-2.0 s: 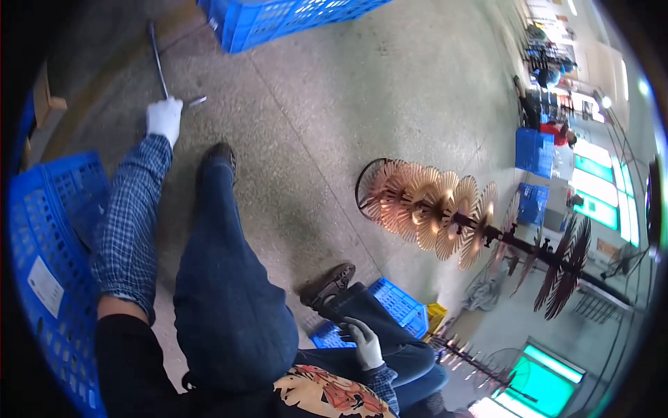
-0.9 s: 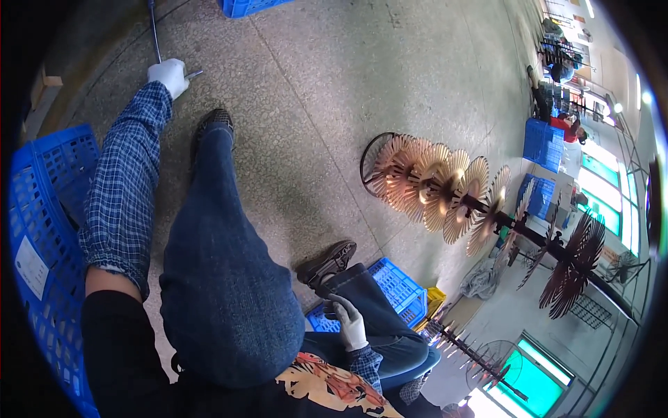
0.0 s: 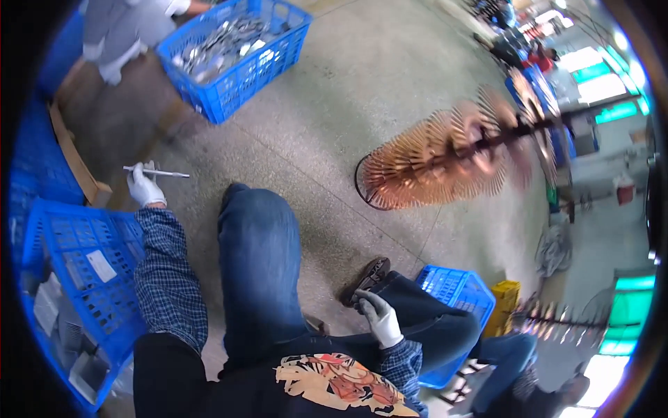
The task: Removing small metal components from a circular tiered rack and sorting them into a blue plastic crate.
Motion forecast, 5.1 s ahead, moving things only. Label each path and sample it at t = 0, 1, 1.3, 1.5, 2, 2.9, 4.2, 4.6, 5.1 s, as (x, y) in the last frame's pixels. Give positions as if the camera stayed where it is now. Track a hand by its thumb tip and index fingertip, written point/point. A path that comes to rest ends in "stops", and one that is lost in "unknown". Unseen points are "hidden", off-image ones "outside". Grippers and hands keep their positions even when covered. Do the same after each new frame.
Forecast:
metal T-handle socket wrench: (155, 171) (412, 314) (420, 302) (421, 306) (516, 283) (404, 241) (382, 211) (367, 211) (376, 226)
left hand: (138, 165)/(138, 164) (388, 337)/(396, 332) (394, 352)/(403, 346) (400, 349)/(408, 336) (383, 245)/(382, 219) (367, 153)/(365, 158) (367, 153)/(359, 146) (352, 230)/(348, 228) (359, 236)/(343, 247)
right hand: (364, 305)/(359, 296) (372, 321)/(359, 303) (382, 324)/(375, 314) (384, 322)/(375, 316) (506, 313)/(495, 308) (399, 270)/(391, 259) (370, 236)/(364, 223) (356, 232)/(348, 224) (375, 244)/(368, 240)

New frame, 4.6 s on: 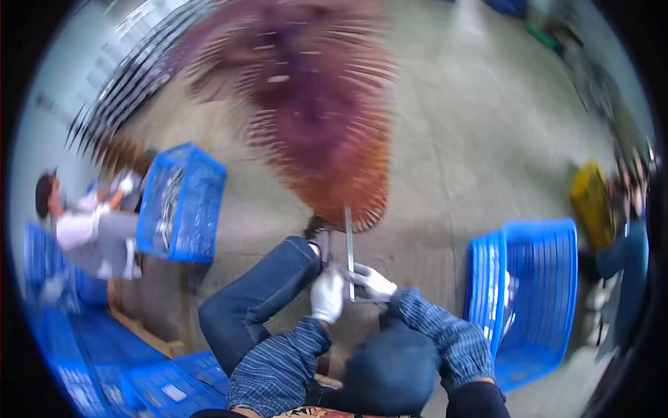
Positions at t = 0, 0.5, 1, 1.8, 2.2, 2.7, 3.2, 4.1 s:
metal T-handle socket wrench: (350, 251) (369, 258) (360, 253) (373, 250) (375, 243) (370, 249) (377, 247) (373, 242)
left hand: (340, 279)/(340, 277) (356, 278)/(354, 294) (350, 280)/(354, 296) (363, 270)/(365, 281) (366, 275)/(366, 288) (364, 272)/(364, 287) (368, 269)/(366, 272) (367, 269)/(368, 266)
right hand: (348, 277)/(342, 272) (374, 277)/(363, 278) (362, 276)/(362, 283) (392, 302)/(395, 299) (378, 300)/(389, 291) (397, 234)/(397, 212) (377, 283)/(392, 292) (370, 287)/(393, 299)

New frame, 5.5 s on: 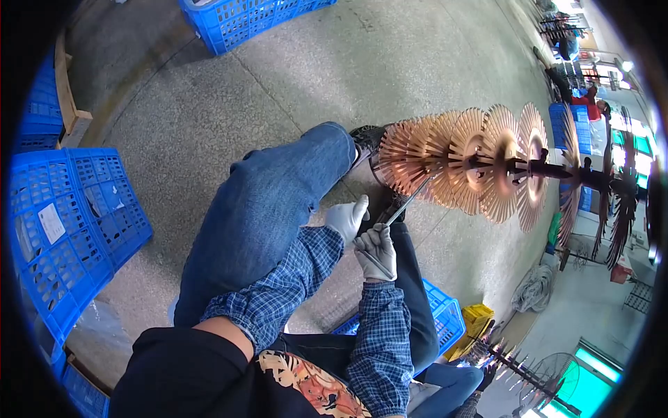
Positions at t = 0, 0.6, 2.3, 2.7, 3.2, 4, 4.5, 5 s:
left hand: (364, 201)/(359, 221) (362, 202)/(363, 228) (415, 164)/(417, 169) stops

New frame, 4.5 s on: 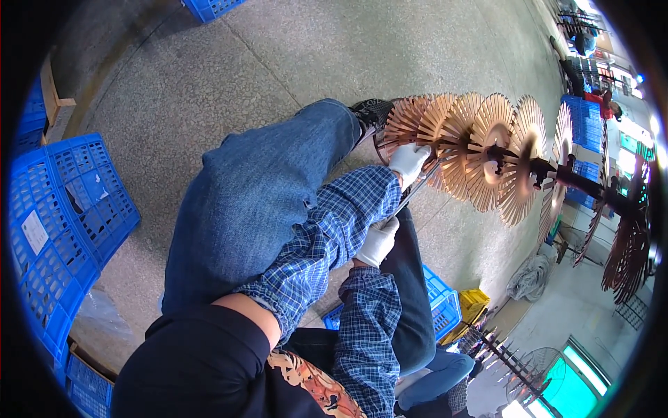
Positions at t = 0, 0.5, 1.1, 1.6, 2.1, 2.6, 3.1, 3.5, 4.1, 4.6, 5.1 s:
metal T-handle socket wrench: (413, 192) (414, 193) (414, 193) (414, 192) (415, 190) (414, 193) (412, 192) (439, 208) (400, 196) stops
left hand: (426, 152)/(425, 155) (426, 152)/(425, 156) (428, 151)/(426, 156) (426, 150)/(423, 154) (429, 149)/(429, 153) (371, 164)/(379, 171) (350, 195)/(362, 204) (314, 191)/(337, 196) (346, 172)/(360, 192) (303, 192)/(308, 207) (364, 231)/(347, 239)
right hand: (382, 218)/(385, 216) (383, 218)/(387, 215) (381, 218)/(388, 213) (381, 215)/(388, 210) (387, 212)/(379, 206) (381, 207)/(371, 204) (378, 203)/(371, 196) (337, 198)/(326, 202) (461, 344)/(476, 330) (377, 315)/(374, 317) (367, 299)/(365, 302)

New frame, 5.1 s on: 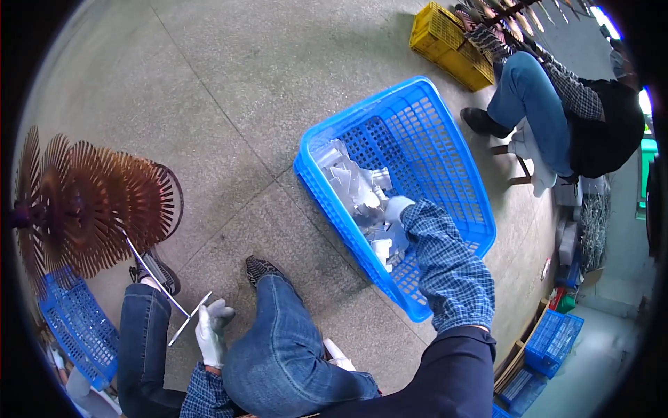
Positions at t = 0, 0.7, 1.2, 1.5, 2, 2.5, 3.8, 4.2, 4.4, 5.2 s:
small flat metal plate: hidden hidden hidden hidden (242, 243) (210, 259) (186, 210) (186, 202) (183, 208) (179, 207)
left hand: (197, 308)/(221, 305) (204, 312)/(217, 304) (196, 304)/(218, 297) (194, 308)/(216, 299) (205, 278)/(201, 246) (197, 266)/(200, 251) (159, 288)/(157, 274) (162, 282)/(159, 267) (165, 273)/(161, 256) (159, 228)/(149, 206)
right hand: (368, 215)/(379, 210) (372, 241)/(368, 225) (377, 236)/(379, 227) (387, 235)/(390, 232) (267, 242)/(272, 225) (216, 268)/(209, 265) (189, 214)/(187, 210) (190, 211)/(188, 204) (187, 213)/(182, 199) (179, 222)/(175, 200)

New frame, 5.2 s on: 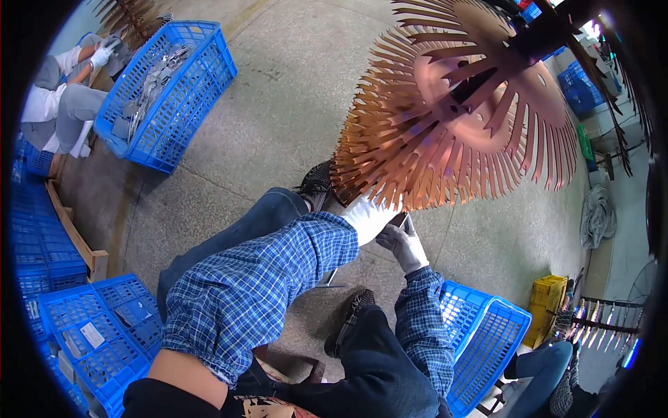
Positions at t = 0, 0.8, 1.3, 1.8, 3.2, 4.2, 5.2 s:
left hand: (382, 212)/(401, 197) (384, 207)/(399, 192) (385, 202)/(402, 189) (384, 205)/(401, 192) (394, 209)/(405, 196) (394, 220)/(404, 206) (344, 225)/(356, 213)
right hand: (391, 229)/(397, 210) (391, 228)/(393, 211) (392, 232)/(395, 213) (383, 228)/(392, 212) (388, 228)/(394, 212) (392, 229)/(396, 212) (349, 282)/(360, 254)

